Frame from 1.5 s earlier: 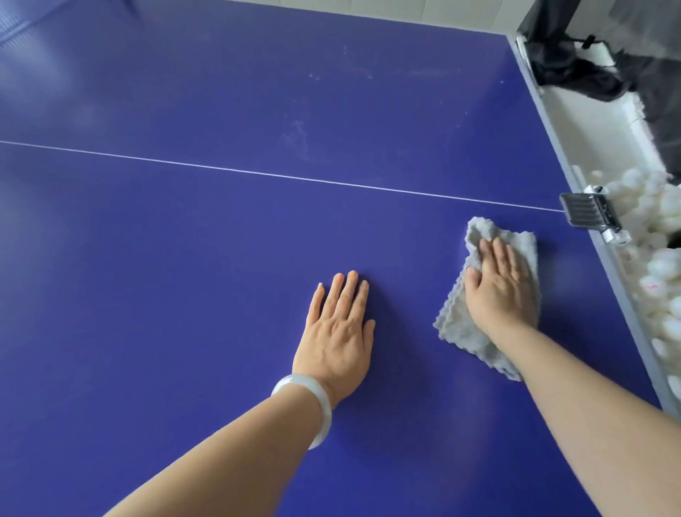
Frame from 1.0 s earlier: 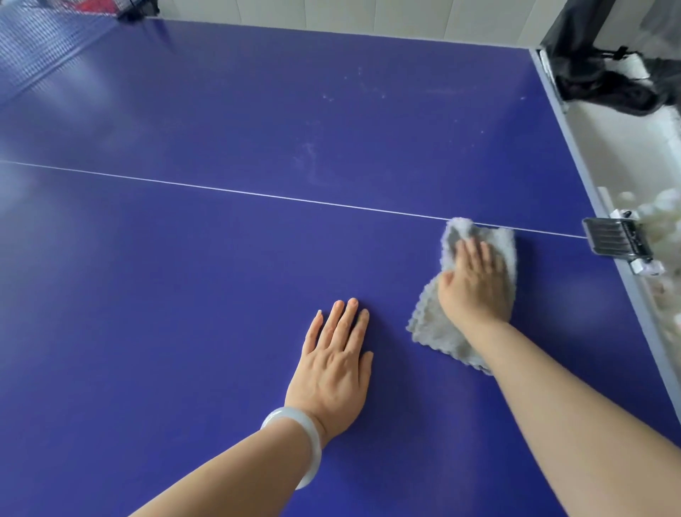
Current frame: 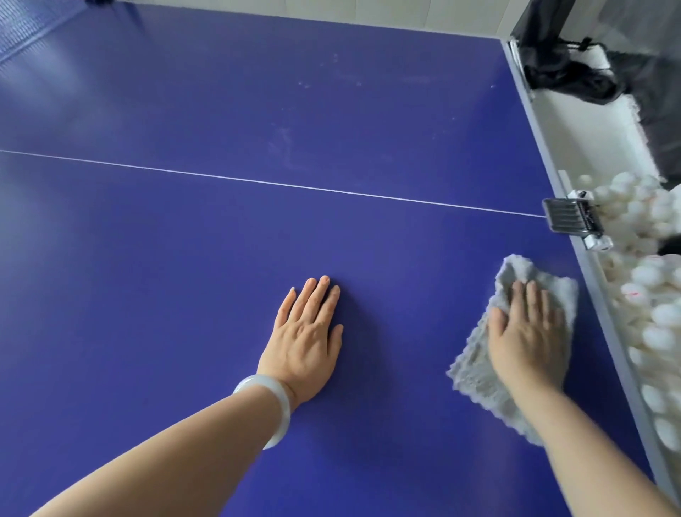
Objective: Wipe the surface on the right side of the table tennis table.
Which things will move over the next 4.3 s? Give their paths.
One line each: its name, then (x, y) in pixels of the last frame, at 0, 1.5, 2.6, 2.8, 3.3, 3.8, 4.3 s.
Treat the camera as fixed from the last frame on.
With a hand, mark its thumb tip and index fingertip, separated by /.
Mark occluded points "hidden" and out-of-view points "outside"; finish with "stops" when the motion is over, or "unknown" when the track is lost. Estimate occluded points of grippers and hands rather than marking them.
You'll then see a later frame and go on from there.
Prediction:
gray cleaning cloth: (516, 346) (552, 286) outside outside outside outside outside
left hand: (336, 322)/(333, 283) (433, 340)/(428, 310) (438, 370)/(437, 327) outside/(433, 474) outside/(433, 502) outside/(439, 507) outside/(374, 515)
right hand: (497, 306)/(521, 286) (544, 261)/(561, 243) outside/(609, 496) outside/(626, 504) outside outside outside

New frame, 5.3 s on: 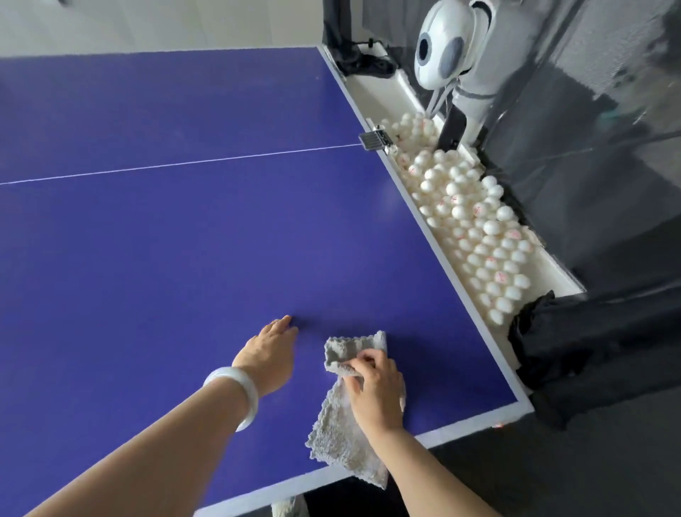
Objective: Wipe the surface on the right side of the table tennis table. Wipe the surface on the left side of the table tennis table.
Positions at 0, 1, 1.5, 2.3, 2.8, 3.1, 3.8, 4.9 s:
gray cleaning cloth: (353, 410) hidden hidden hidden hidden outside outside outside

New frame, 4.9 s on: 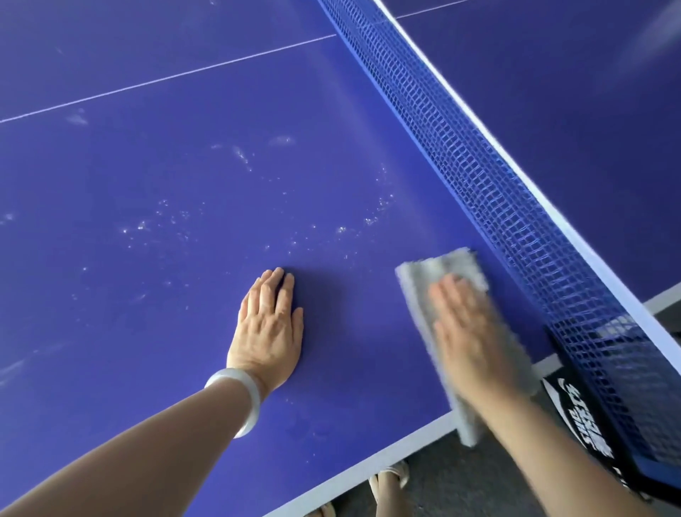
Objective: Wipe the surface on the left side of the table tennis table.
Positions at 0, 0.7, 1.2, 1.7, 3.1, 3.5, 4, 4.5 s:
gray cleaning cloth: (464, 341) (434, 251) (430, 208) (428, 194) (347, 158) (339, 82) (338, 93) (314, 84)
left hand: (295, 308)/(283, 281) (292, 308)/(282, 283) (292, 309)/(282, 286) (292, 307)/(283, 284) (270, 217)/(247, 208) stops
right hand: (444, 317)/(442, 283) (412, 223)/(427, 194) (410, 183)/(425, 157) (407, 169)/(417, 143) (318, 148)/(301, 128) (313, 66)/(309, 46) (310, 81)/(303, 61) (286, 71)/(280, 54)

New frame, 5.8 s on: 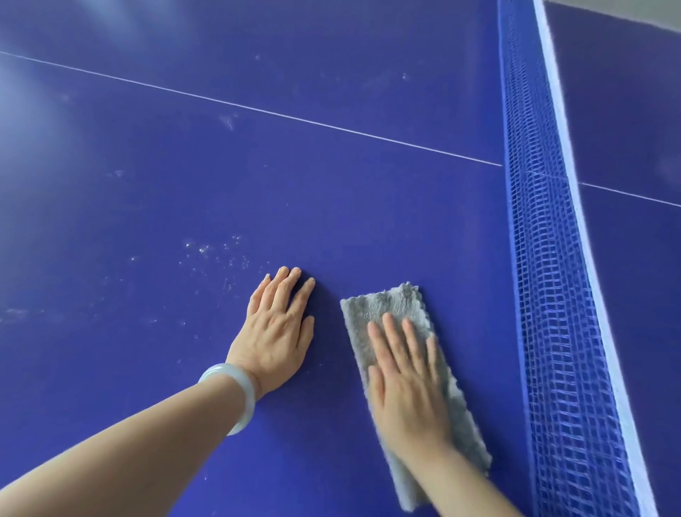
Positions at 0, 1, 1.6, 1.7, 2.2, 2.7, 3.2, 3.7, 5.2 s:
gray cleaning cloth: (413, 392) (395, 397) (320, 398) (268, 459) (284, 480) outside outside outside (149, 509)
left hand: (308, 314)/(304, 284) (209, 363)/(214, 322) (195, 362)/(214, 321) (193, 361)/(213, 321) (194, 364)/(213, 319) (194, 414)/(222, 385) (158, 469)/(195, 417) (146, 460)/(178, 408) (123, 449)/(143, 400)
right hand: (375, 366)/(377, 324) (367, 361)/(380, 323) (292, 356)/(317, 322) (229, 427)/(243, 377) (254, 432)/(275, 384) outside/(502, 488) (274, 515)/(310, 464) outside/(339, 508) (246, 437)/(258, 383)

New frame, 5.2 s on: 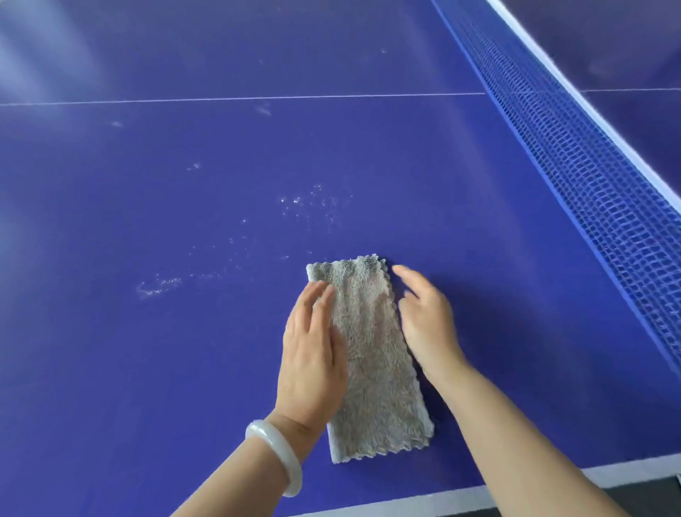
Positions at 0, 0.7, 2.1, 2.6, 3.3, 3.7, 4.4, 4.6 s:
gray cleaning cloth: (368, 357) (385, 321) (394, 220) (416, 209) (439, 199) (365, 166) (387, 150) (345, 132)
left hand: (329, 325)/(328, 287) (412, 304)/(411, 265) (410, 198)/(407, 176) (428, 189)/(415, 164) (455, 184)/(453, 162) (377, 144)/(364, 128) (405, 134)/(405, 118) (356, 114)/(352, 97)
right hand: (404, 304)/(394, 268) (447, 244)/(466, 227) (473, 186)/(486, 164) (468, 154)/(488, 143) (467, 155)/(489, 142) (467, 161)/(489, 146) (409, 131)/(415, 123) (403, 137)/(412, 122)

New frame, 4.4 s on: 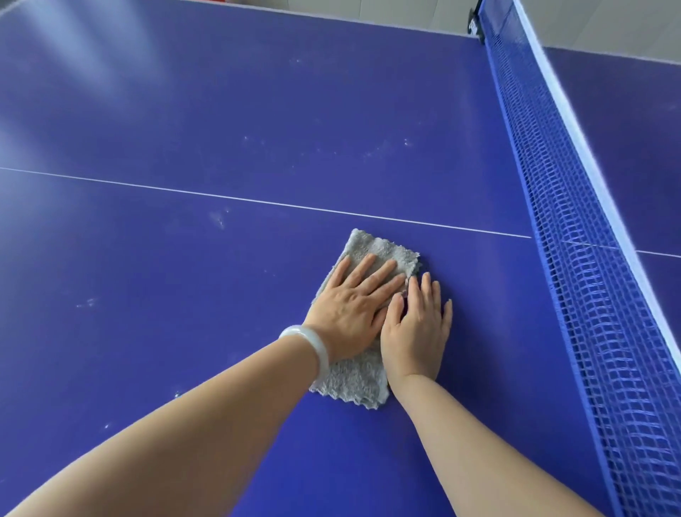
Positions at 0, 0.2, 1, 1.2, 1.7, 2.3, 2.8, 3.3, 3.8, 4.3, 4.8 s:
gray cleaning cloth: (362, 317) (317, 266) (314, 351) (302, 384) (267, 448) (242, 431) (229, 494) (179, 498) (115, 506) outside outside
left hand: (391, 303)/(401, 272) (335, 248)/(339, 218) (340, 334)/(332, 291) (322, 368)/(324, 323) (292, 427)/(293, 373) (264, 407)/(261, 354) (257, 471)/(247, 407) (206, 469)/(193, 409) (140, 476)/(120, 420) outside outside
right hand: (400, 295)/(416, 276) (391, 298)/(411, 273) (383, 299)/(403, 271) (384, 299)/(404, 270) (383, 298)/(402, 271) (331, 421)/(350, 378) (324, 417)/(347, 373) (316, 421)/(346, 373) (316, 420)/(346, 374) (315, 423)/(344, 375) outside

